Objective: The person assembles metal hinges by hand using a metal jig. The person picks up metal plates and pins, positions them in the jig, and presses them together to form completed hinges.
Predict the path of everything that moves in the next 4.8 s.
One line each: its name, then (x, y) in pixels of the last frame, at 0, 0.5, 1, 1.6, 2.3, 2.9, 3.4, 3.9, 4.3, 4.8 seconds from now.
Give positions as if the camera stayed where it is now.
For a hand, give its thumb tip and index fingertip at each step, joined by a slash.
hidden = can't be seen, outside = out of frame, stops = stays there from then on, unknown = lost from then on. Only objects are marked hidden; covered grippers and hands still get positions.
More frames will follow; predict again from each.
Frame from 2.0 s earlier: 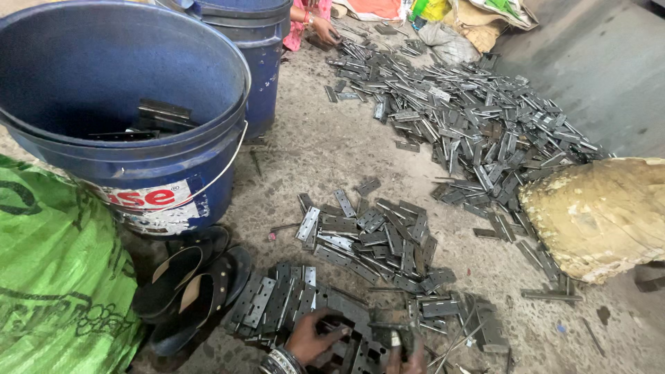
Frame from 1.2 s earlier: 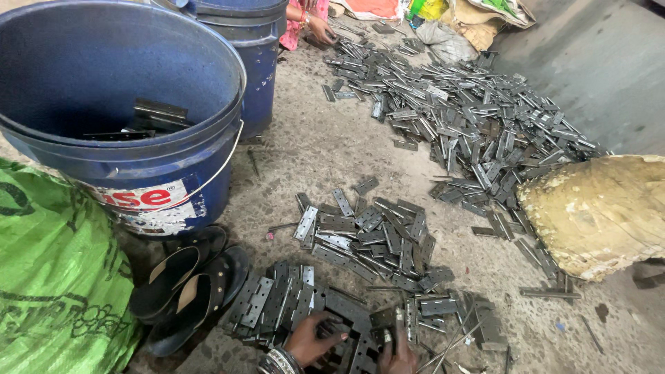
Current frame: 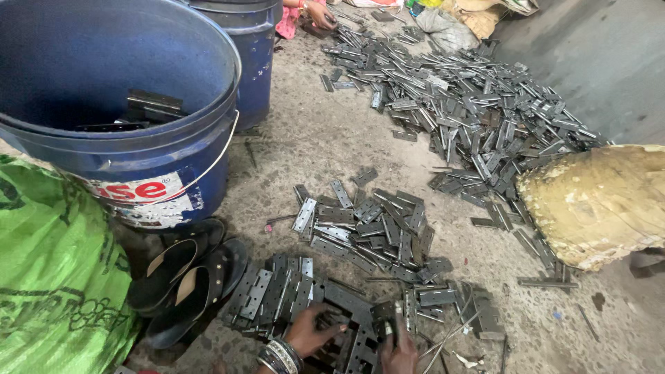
steel butt hinge: (387, 314) (389, 314) (389, 313) (389, 312) (398, 316) (365, 338) (351, 335) (341, 326) (345, 323) (334, 314)
left hand: (345, 328)/(329, 307) (345, 328)/(331, 314) (346, 331)/(339, 317) (345, 329)/(331, 311) (343, 328)/(334, 314) (335, 328)/(330, 315) (343, 336)/(333, 319) (334, 325)/(330, 313) (341, 326)/(333, 312) (343, 324)/(339, 311)
right hand: (390, 330)/(399, 309) (392, 333)/(401, 312) (394, 336)/(407, 311) (393, 333)/(405, 310) (402, 334)/(416, 317) (379, 326)/(394, 307) (354, 340)/(365, 316) (349, 346)/(346, 343) (351, 344)/(348, 338) (350, 341)/(351, 327)

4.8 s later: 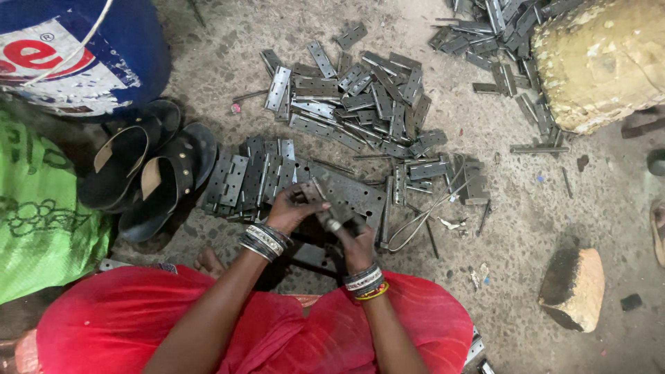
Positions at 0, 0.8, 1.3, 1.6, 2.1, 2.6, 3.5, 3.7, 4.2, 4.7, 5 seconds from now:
steel butt hinge: (316, 197) (365, 184) (378, 174) (367, 183) (306, 179) (251, 166) (221, 165) stops
steel butt hinge: (427, 170) (427, 170) (427, 170) (427, 170) (427, 170) (448, 172) (402, 162) (363, 187) (317, 188) (295, 174) (299, 181)
left hand: (326, 207)/(322, 195) (324, 199)/(320, 188) (326, 197)/(314, 183) (325, 197)/(317, 182) (291, 172)/(290, 172) (246, 174)/(234, 164) (287, 170)/(270, 157) (310, 182)/(306, 178) (331, 193)/(326, 188) (318, 178)/(324, 180) (317, 182)/(318, 185)
right hand: (334, 222)/(335, 209) (381, 203)/(384, 183) (392, 199)/(397, 182) (382, 196)/(386, 176) (348, 184)/(359, 166) (431, 186)/(437, 173) (400, 183)/(396, 162) (374, 196)/(373, 180) (339, 191)/(337, 178) (339, 205)/(341, 190) (335, 213)/(338, 194)

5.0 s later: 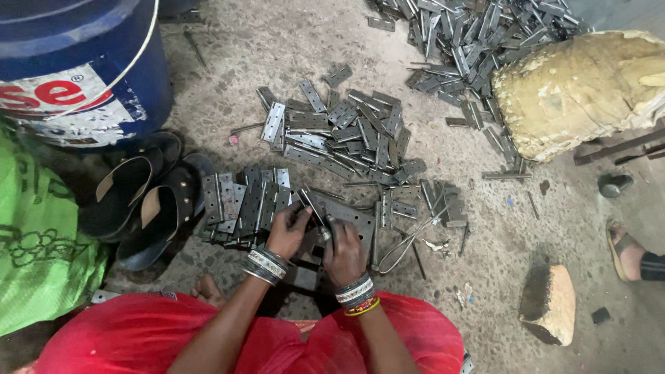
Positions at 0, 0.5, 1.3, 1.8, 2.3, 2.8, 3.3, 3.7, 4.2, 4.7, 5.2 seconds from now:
steel butt hinge: (314, 209) (312, 216) (313, 204) (312, 204) (294, 191) (286, 184) (293, 190) (296, 191) (294, 200) (297, 204) (283, 203)
left hand: (311, 211)/(311, 214) (311, 217)/(304, 214) (309, 206)/(300, 205) (307, 207)/(307, 204) (291, 196)/(286, 188) (287, 192)/(279, 186) (288, 195)/(285, 189) (285, 196)/(292, 189) (289, 205)/(301, 185) (284, 206)/(288, 193) (275, 196)/(294, 195)
right hand: (330, 239)/(332, 222) (327, 244)/(328, 229) (373, 242)/(382, 231) (374, 246)/(382, 240) stops

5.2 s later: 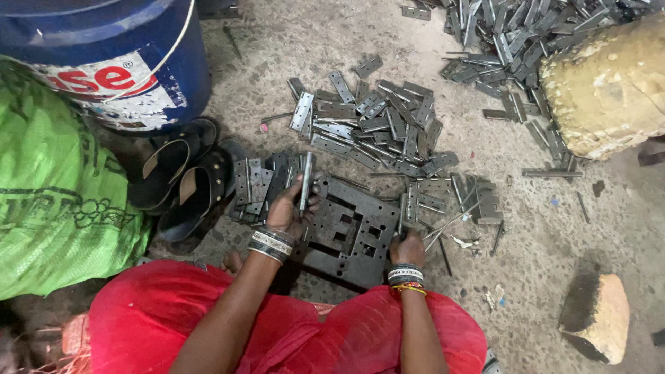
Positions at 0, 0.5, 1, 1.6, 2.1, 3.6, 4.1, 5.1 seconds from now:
steel butt hinge: (306, 182) (330, 195) (335, 203) (288, 215) (280, 229) (288, 229) (345, 191) (365, 192)
long steel bolt: (401, 218) (399, 217) (399, 218) (398, 217) (393, 215) (394, 217) (382, 214) (389, 215)
left hand: (300, 178)/(318, 178) (326, 187)/(349, 189) (330, 196)/(340, 202) (288, 230)/(283, 225) (287, 231)/(288, 234) (294, 237)/(285, 222) (355, 198)/(346, 193) (361, 189)/(363, 181)
right hand: (397, 236)/(406, 232) (396, 235)/(403, 231) (396, 235)/(403, 232) (393, 235)/(400, 233) (389, 233)/(395, 234) (387, 229)/(393, 235) (375, 230)/(385, 228) (383, 233)/(392, 231)

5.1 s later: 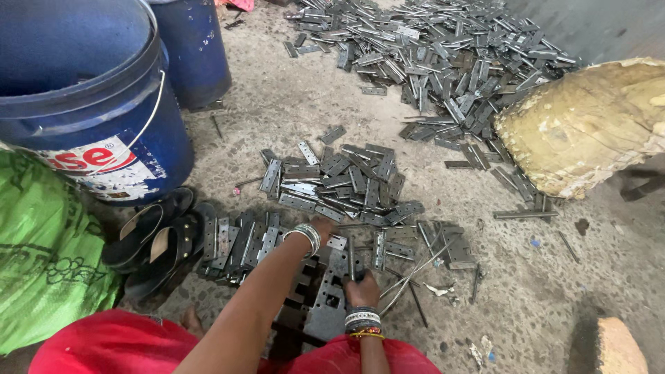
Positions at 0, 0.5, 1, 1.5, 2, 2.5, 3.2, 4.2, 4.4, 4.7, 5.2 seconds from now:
long steel bolt: (351, 260) (356, 258) (353, 259) (352, 260) (350, 256) (358, 201) (341, 224) (368, 191) (341, 231) (371, 200) (355, 266)
left hand: (330, 238)/(333, 231) (320, 279)/(313, 229) (318, 243)/(319, 221) (326, 228)/(323, 217) (320, 252)/(319, 225) (306, 270)/(318, 224) (306, 265)/(320, 223) (311, 264)/(320, 233) (310, 254)/(317, 233) (314, 245)/(319, 230) (310, 250)/(308, 246)
right hand: (346, 278)/(357, 276) (356, 272)/(361, 276) (345, 272)/(358, 271) (347, 274)/(361, 271) (345, 271)/(359, 267) (358, 225)/(367, 209) (344, 232)/(347, 215) (363, 227)/(373, 201) (340, 248)/(345, 233) (357, 239)/(370, 227) (351, 290)/(366, 275)

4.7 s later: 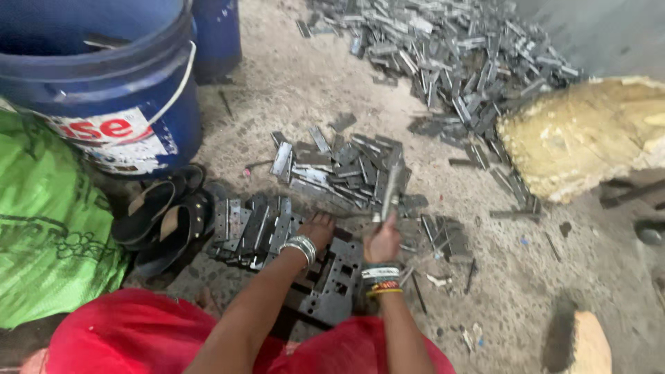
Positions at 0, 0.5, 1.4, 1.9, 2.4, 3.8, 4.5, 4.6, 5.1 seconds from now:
steel butt hinge: (339, 233) (340, 235) (150, 248) hidden hidden hidden hidden hidden hidden
long steel bolt: (390, 192) (376, 259) (387, 271) (371, 269) (355, 266) (358, 252) stops
steel butt hinge: (391, 242) (391, 242) (391, 242) (391, 242) (391, 242) (395, 235) (395, 233) (391, 215) (323, 248)
left hand: (328, 232)/(333, 217) (326, 238)/(323, 233) (136, 278)/(121, 253) unknown
right hand: (375, 230)/(387, 219) (364, 278)/(379, 264) (378, 268)/(392, 272) unknown

